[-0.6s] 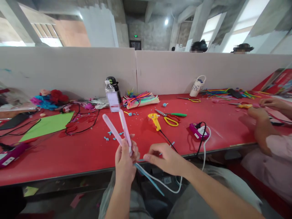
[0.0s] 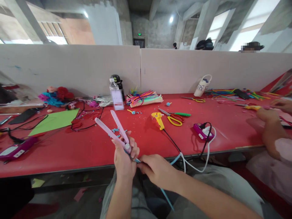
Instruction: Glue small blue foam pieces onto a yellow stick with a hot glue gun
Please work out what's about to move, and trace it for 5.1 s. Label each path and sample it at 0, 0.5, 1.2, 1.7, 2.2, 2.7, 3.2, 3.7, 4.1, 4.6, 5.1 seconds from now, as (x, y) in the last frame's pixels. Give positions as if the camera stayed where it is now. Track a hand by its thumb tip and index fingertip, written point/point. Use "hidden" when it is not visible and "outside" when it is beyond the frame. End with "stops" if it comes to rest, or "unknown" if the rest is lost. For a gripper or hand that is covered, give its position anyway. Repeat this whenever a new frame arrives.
pink hair straightener: (116, 133) (106, 135) (111, 136) (112, 135) (80, 144) (156, 114) (202, 97) (194, 115) stops
long light blue pipe cleaners: (139, 161) (135, 161) (135, 155) (146, 167) (134, 158) (170, 150) (169, 153) (141, 159) (143, 147) (154, 139) (154, 141)
left hand: (115, 138)/(130, 134) (112, 140)/(121, 133) (117, 138)/(125, 132) (122, 137)/(128, 132) (86, 144)/(104, 138) (174, 117)/(172, 122) (190, 112)/(189, 119) (156, 133)/(158, 136) (139, 110)/(145, 116) (146, 113)/(148, 115) (146, 116)/(146, 117)
right hand: (140, 166)/(139, 169) (142, 167)/(147, 171) (139, 160)/(144, 170) (141, 155)/(140, 140) (186, 147)/(185, 150) (211, 154)/(203, 120) (210, 108)/(209, 107) (198, 115)/(201, 117) (165, 118)/(164, 121) (144, 120)/(147, 126) (144, 124)/(147, 131)

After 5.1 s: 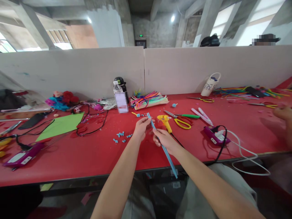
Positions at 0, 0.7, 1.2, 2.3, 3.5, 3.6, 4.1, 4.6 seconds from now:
long light blue pipe cleaners: (163, 147) (159, 128) (155, 131) (162, 141) stops
yellow stick with blue foam tip: (136, 114) (136, 114) (136, 114) (135, 115) (141, 121) (141, 121) stops
yellow hot glue gun: (165, 120) (165, 120) (165, 120) (165, 120) (166, 120) (166, 120) (157, 125) (156, 125)
left hand: (153, 119)/(152, 120) (141, 114)/(140, 114) (121, 114)/(122, 112) (122, 119)/(124, 118) (139, 123)/(139, 127) (139, 123)/(139, 127) (137, 124)/(137, 128) (137, 125)/(138, 128)
right hand: (151, 128)/(155, 135) (159, 130)/(160, 135) (160, 132)/(160, 127) (137, 117)/(140, 116) unknown

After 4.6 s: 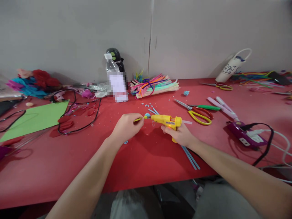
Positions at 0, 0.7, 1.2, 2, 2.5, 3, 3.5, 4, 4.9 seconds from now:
yellow stick with blue foam tip: (145, 117) (145, 118) (144, 117) (126, 108) (124, 108) (127, 106) (130, 106) (133, 106) (139, 106)
yellow hot glue gun: (169, 121) (168, 122) (169, 121) (181, 113) stops
small blue foam piece: hidden hidden hidden (134, 134) (131, 135) (135, 126) (133, 131) (139, 123) (141, 112)
left hand: (141, 121)/(142, 125) (142, 121)/(142, 124) (142, 120)/(142, 124) (124, 110)/(125, 112) (123, 110)/(125, 113) (127, 109)/(127, 115) (130, 109)/(131, 114) (132, 109)/(134, 114) (139, 112)/(140, 119)
right hand: (162, 127)/(158, 125) (162, 128)/(160, 129) (162, 126)/(158, 123) (193, 111)/(197, 106) (133, 135)/(130, 135) (137, 127)/(135, 126) (133, 130)/(137, 131) (138, 122)/(143, 125) (141, 114)/(141, 117)

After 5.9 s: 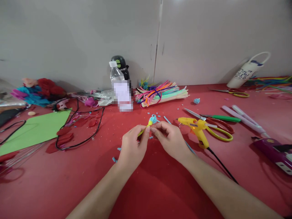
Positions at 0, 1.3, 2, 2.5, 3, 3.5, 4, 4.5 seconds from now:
yellow stick with blue foam tip: (151, 122) (150, 126) (149, 126) (151, 128) (149, 129) (150, 130) (150, 131) (144, 124)
left hand: (149, 129)/(149, 134) (143, 131)/(148, 130) (144, 131)/(147, 134) (150, 133)/(151, 135) (150, 133)/(148, 142) (152, 134)/(152, 143) (152, 134)/(151, 146) (144, 127)/(147, 133)
right hand: (152, 129)/(153, 134) (155, 127)/(155, 129) (156, 126)/(157, 122) (155, 129)/(153, 121) (154, 133)/(151, 122) (155, 133)/(151, 124) (154, 133)/(151, 125) (162, 125)/(159, 126)

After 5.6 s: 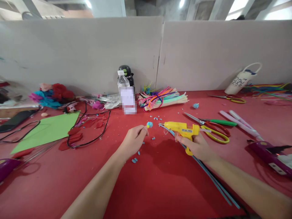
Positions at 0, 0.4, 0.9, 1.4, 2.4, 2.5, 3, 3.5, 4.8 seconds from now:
yellow stick with blue foam tip: (148, 126) (150, 129) (151, 129) (151, 129) (139, 122) (138, 121) (139, 121) (139, 122) (143, 121)
yellow hot glue gun: (183, 130) (178, 133) (176, 134) (176, 134) (194, 127) stops
small blue foam piece: (157, 119) (157, 119) (157, 119) (157, 119) (157, 119) (157, 119) (154, 118) (150, 117) (146, 126)
left hand: (147, 128)/(146, 137) (148, 131)/(148, 140) (150, 130)/(148, 140) (150, 130)/(148, 140) (139, 124)/(140, 131) (137, 123)/(139, 130) (137, 124)/(139, 130) (138, 124)/(140, 130) (145, 124)/(142, 134)
right hand: (178, 136)/(178, 140) (171, 138)/(173, 143) (170, 140)/(166, 139) (170, 140)/(165, 138) unknown

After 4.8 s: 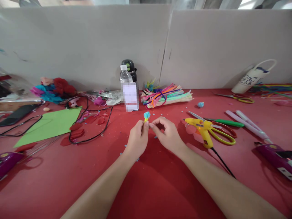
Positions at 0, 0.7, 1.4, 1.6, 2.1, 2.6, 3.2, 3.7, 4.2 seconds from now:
yellow stick with blue foam tip: (146, 119) (148, 121) (150, 124) (150, 124) (150, 124) (150, 126) (150, 126) (147, 124) (151, 125)
small blue foam piece: (150, 124) (151, 122) (154, 120) (154, 120) hidden hidden hidden hidden hidden
left hand: (148, 122)/(144, 132) (149, 124)/(148, 133) (152, 126)/(146, 135) (152, 127)/(146, 136) (151, 126)/(146, 136) (151, 129)/(145, 137) (148, 130)/(146, 137) (144, 126)/(143, 132) (147, 128)/(146, 133)
right hand: (151, 124)/(152, 128) (155, 122)/(154, 124) (155, 121)/(155, 123) (156, 120)/(156, 123) (156, 123)/(155, 117) (154, 126)/(153, 118) (155, 123)/(154, 118) (183, 155)/(202, 160) (197, 133)/(201, 136)

